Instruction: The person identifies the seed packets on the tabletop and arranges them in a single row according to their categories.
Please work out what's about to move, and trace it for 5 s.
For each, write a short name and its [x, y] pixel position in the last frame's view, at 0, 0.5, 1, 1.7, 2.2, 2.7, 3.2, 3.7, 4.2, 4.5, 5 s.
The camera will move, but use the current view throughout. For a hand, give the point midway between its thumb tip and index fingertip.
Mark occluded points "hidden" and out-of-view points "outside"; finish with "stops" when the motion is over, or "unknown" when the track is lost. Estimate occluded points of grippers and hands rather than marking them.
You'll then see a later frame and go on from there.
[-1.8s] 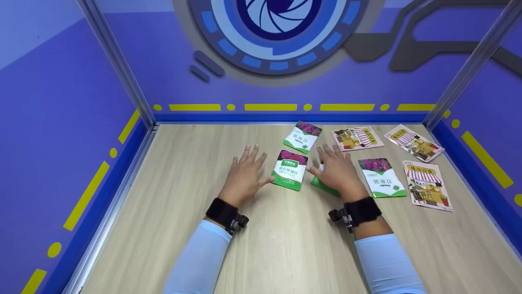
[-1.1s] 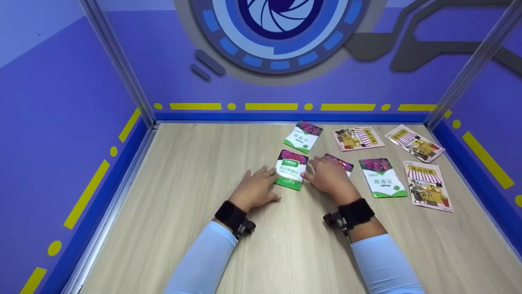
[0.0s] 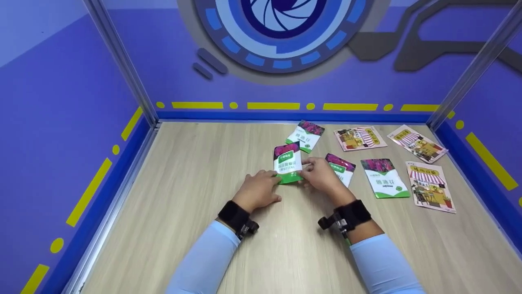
green and white seed packet with green logo: [287, 163] [285, 152] [285, 144] [285, 141] [285, 140] [285, 140] [285, 141] [269, 141] [253, 151] [238, 154] [222, 159]
left hand: [284, 190] [269, 169] [273, 161] [273, 159] [272, 159] [274, 159] [272, 160] [260, 157] [244, 161] [231, 164] [208, 171]
right hand: [301, 171] [302, 167] [302, 161] [303, 158] [303, 157] [303, 157] [302, 158] [307, 157] [333, 152] [335, 165] [334, 174]

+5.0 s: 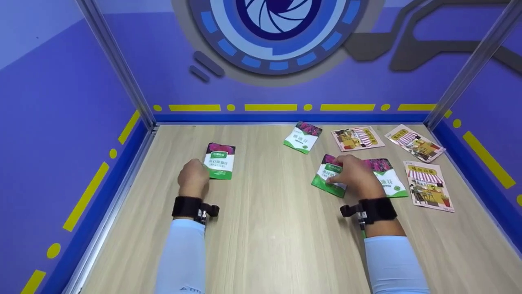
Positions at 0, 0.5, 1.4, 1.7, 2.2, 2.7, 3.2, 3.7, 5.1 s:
green and white seed packet with green logo: [219, 161] [216, 165] [212, 164] [202, 164] [194, 164] stops
green and white seed packet with green logo: [332, 176] [332, 176] [324, 175] [320, 175] [320, 175] [315, 177] [304, 177] [286, 179] [271, 174]
left hand: [206, 173] [204, 177] [223, 175] [213, 174] [203, 174] [229, 166] [277, 181] [284, 190] [281, 188]
right hand: [332, 175] [328, 181] [322, 185] [319, 184] [319, 184] [314, 185] [307, 184] [290, 186] [291, 187]

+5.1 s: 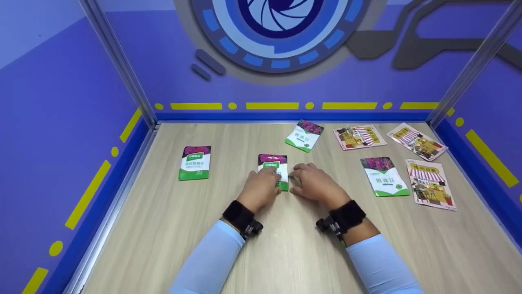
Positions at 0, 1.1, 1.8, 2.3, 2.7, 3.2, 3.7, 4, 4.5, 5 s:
green and white seed packet with green logo: [272, 172] [232, 162] [226, 161] [224, 162] [224, 162] [219, 163] stops
left hand: [283, 186] [243, 176] [234, 172] [227, 174] [223, 167] [216, 170] [231, 172] [233, 170] [234, 168] [260, 172]

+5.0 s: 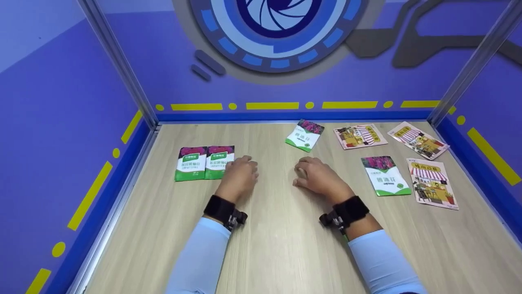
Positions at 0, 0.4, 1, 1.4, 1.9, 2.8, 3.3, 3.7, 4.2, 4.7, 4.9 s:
white seed packet with purple flowers: [305, 136] [305, 136] [305, 138] [301, 149] [292, 156] [275, 163] [267, 161] [257, 161] [250, 160] stops
left hand: [260, 173] [269, 171] [274, 169] [272, 171] [276, 174] [279, 180] [274, 180] [265, 179] [259, 179] stops
right hand: [299, 177] [304, 164] [307, 165] [309, 172] [302, 178] [286, 185] stops

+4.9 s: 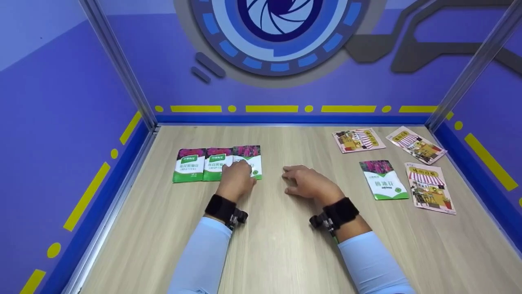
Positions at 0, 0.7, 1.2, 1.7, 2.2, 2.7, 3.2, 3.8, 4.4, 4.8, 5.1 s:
white seed packet with purple flowers: [383, 180] [383, 180] [379, 179] [360, 175] [343, 170] [317, 167] [303, 164] [289, 167] [280, 162] stops
left hand: [256, 181] [258, 178] [261, 183] [270, 181] [274, 180] [274, 180] [275, 184] [286, 190] [279, 190] stops
right hand: [287, 186] [329, 164] [372, 174] unknown

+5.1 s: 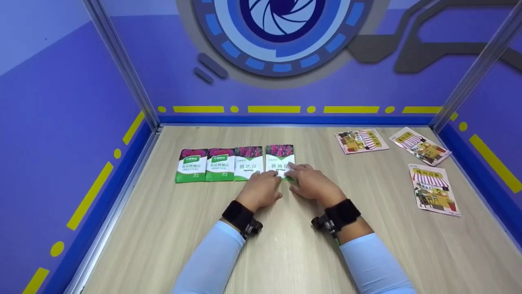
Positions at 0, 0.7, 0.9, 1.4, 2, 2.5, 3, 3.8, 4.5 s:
pink seed packet with striped awning: [361, 141] [361, 141] [361, 141] [361, 141] [361, 141] [361, 141] [358, 142] [346, 151] [321, 155]
left hand: [284, 189] [282, 192] [282, 192] [282, 192] [283, 186] [286, 186] [297, 189] [304, 198] [290, 191]
right hand: [291, 183] [291, 184] [291, 184] [296, 179] [324, 167] [332, 166] [339, 163] [346, 170] [329, 169]

